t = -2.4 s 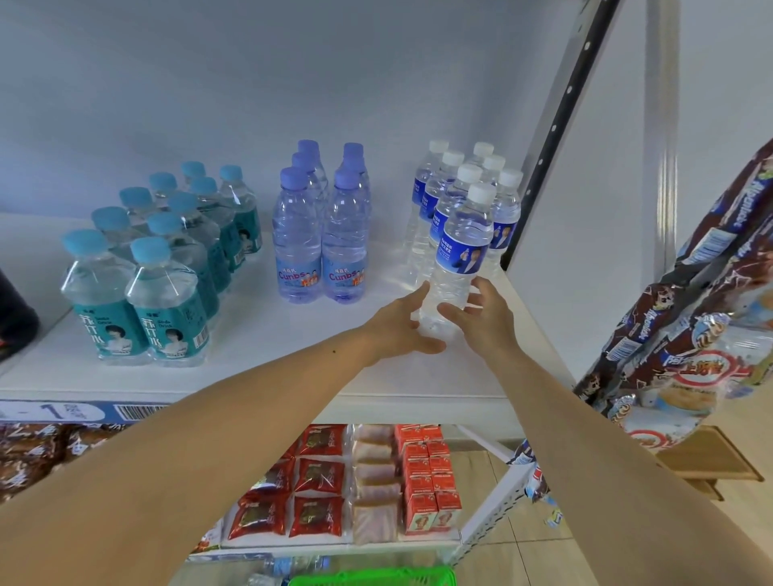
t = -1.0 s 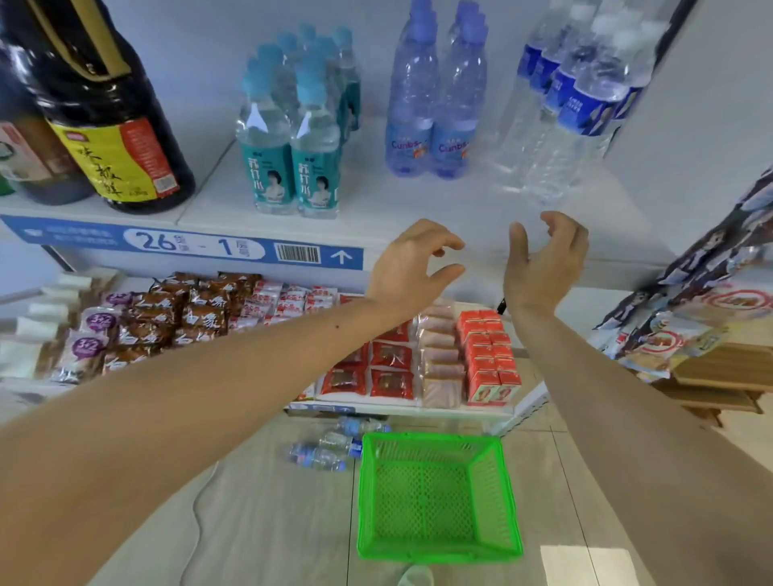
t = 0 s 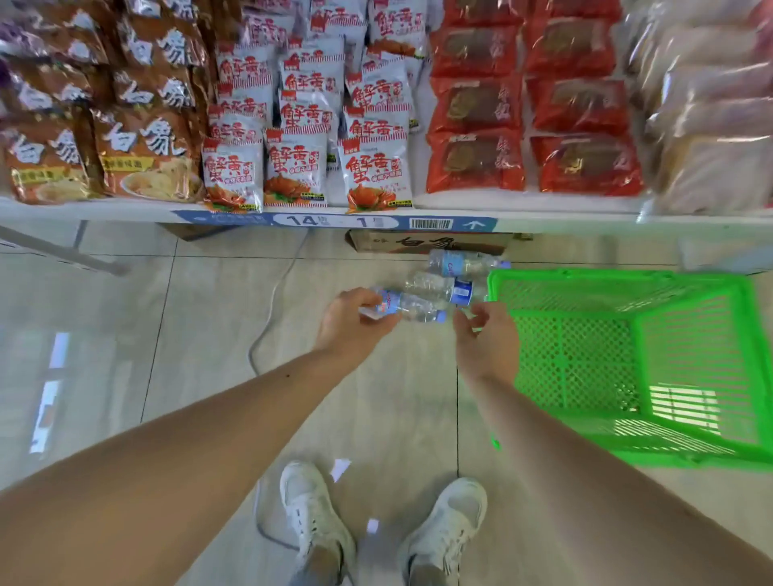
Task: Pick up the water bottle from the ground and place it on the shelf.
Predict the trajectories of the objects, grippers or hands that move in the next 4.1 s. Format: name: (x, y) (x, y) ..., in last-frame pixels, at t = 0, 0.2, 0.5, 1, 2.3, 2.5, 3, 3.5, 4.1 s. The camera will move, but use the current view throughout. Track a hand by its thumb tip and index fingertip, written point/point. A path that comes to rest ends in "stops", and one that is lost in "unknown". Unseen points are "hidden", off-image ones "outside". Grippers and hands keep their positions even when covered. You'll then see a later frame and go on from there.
left hand: (395, 313)/(384, 301) (372, 316)/(361, 306) (376, 304)/(361, 284) (393, 305)/(377, 282) unknown
right hand: (458, 312)/(470, 310) (426, 321)/(441, 327) (415, 301)/(425, 316) (422, 306)/(430, 322) unknown

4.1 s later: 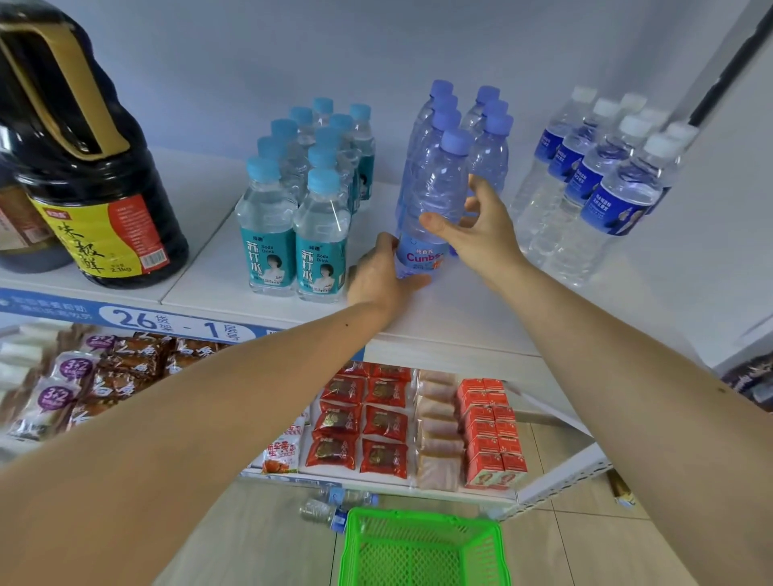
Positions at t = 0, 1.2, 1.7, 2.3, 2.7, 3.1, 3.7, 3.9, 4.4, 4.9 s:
clear water bottle with white cap and dark blue label: (325, 515) (325, 515) (325, 515) (325, 515) (334, 518) (317, 526) (332, 541) (377, 531) (534, 469) (647, 290)
left hand: (430, 276)/(397, 253) (341, 417)/(347, 395) (311, 512)/(317, 494) (302, 524)/(306, 508) (312, 524)/(319, 496) (290, 551)/(292, 516) (302, 580)/(311, 550) (341, 577)/(375, 539) (475, 558)/(505, 493) (611, 396)/(621, 344)
right hand: (422, 216)/(449, 182) (431, 364)/(458, 362) (362, 503)/(373, 504) (323, 529)/(327, 543) (344, 510)/(336, 525) (324, 517)/(323, 530) (346, 526)/(349, 530) (393, 512)/(394, 512) (553, 455)/(554, 448) (689, 261)/(684, 251)

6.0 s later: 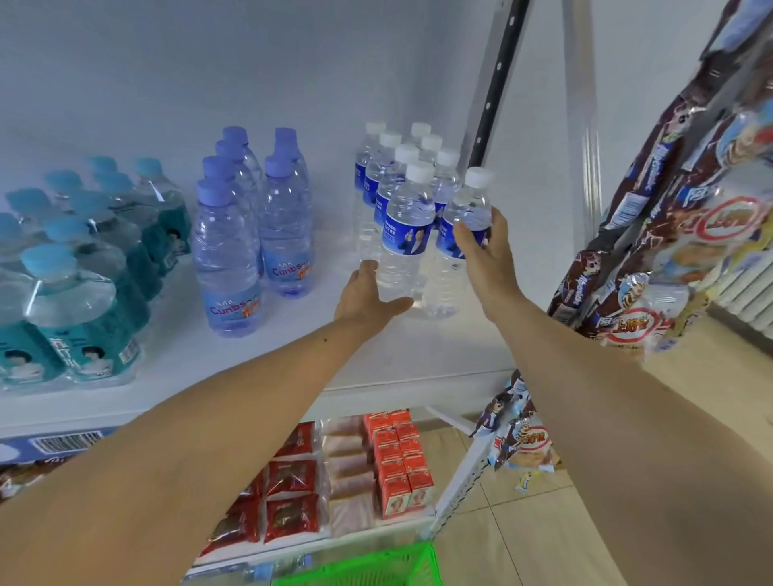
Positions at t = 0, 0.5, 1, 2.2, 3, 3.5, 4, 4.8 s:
water bottle with purple cap and light blue label: (273, 568) (273, 568) (273, 568) (273, 568) (273, 568) (276, 567) (266, 581) outside
left hand: (411, 298)/(377, 267) (406, 295)/(377, 268) (403, 300)/(374, 272) (210, 545)/(214, 530) outside (256, 570)/(250, 562) outside outside
right hand: (455, 228)/(473, 208) (425, 294)/(457, 272) (423, 299)/(456, 273) (312, 512)/(335, 502) outside unknown

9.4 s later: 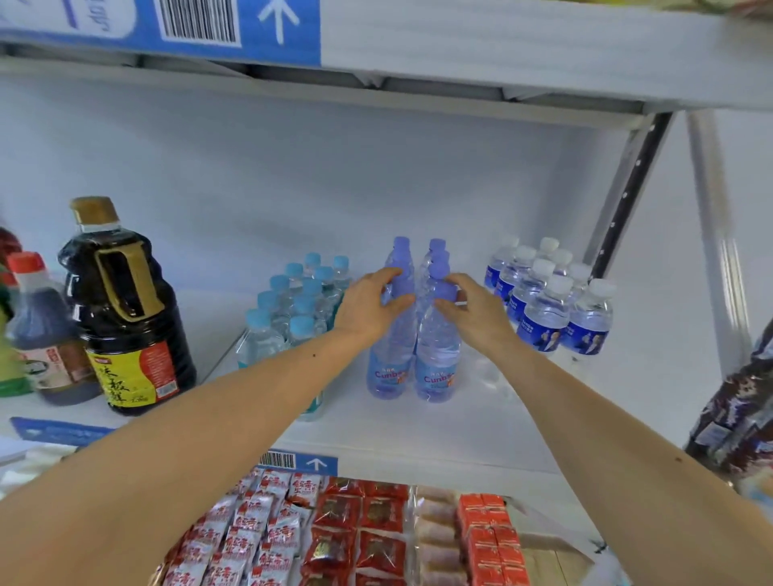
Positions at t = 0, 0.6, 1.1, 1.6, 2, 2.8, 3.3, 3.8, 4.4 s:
water bottle with purple cap and light blue label: (393, 342) (393, 342) (393, 342) (393, 342) (393, 342) (393, 340) (393, 339) (400, 328) (400, 328)
clear water bottle with white cap and dark blue label: (585, 336) (585, 336) (585, 336) (585, 336) (585, 336) (585, 336) (585, 336) (585, 336) (567, 342)
water bottle with purple cap and light blue label: (438, 343) (438, 343) (438, 343) (438, 343) (438, 343) (438, 343) (439, 343) (447, 328) (447, 328)
left hand: (410, 294)/(400, 270) (405, 267)/(400, 267) (405, 268)/(401, 265) (405, 269)/(401, 262) (406, 268)/(401, 261) (415, 294)/(408, 280) (416, 293)/(405, 269) (501, 278)/(492, 247) (565, 297)/(542, 274)
right hand: (435, 300)/(442, 280) (428, 272)/(434, 264) (440, 274)/(449, 269) (440, 275)/(454, 278) (446, 277)/(457, 280) (433, 315)/(441, 302) (433, 310)/(447, 299) (560, 294)/(568, 286) (586, 288)/(594, 280)

